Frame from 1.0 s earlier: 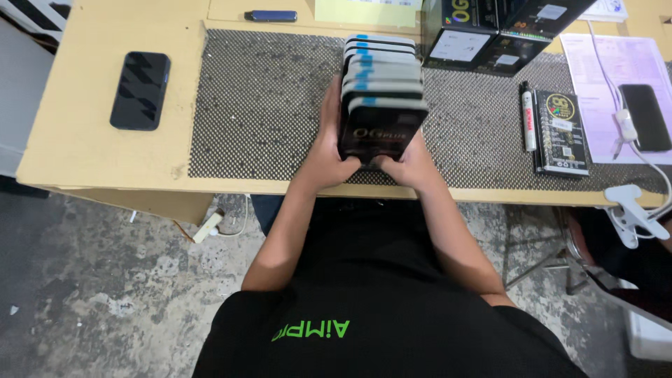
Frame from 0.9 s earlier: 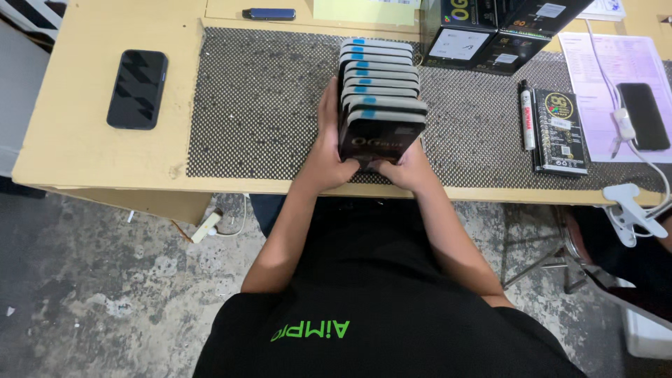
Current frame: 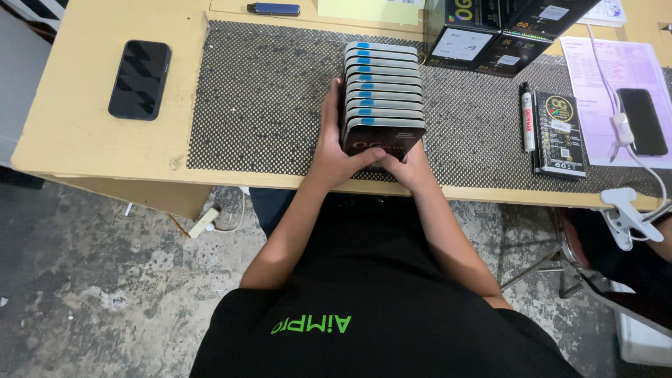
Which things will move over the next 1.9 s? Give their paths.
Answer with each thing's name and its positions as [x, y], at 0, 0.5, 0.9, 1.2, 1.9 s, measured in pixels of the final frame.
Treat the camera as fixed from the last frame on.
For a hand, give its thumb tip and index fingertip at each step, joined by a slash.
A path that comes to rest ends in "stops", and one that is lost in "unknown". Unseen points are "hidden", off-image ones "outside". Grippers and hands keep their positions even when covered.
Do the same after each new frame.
left hand: [387, 162]/[336, 85] [384, 154]/[333, 83] [380, 147]/[335, 85] [341, 114]/[339, 72] [348, 112]/[336, 71]
right hand: [374, 153]/[380, 130] [376, 142]/[382, 133] [371, 154]/[418, 102] [397, 140]/[406, 124] [392, 147]/[408, 112]

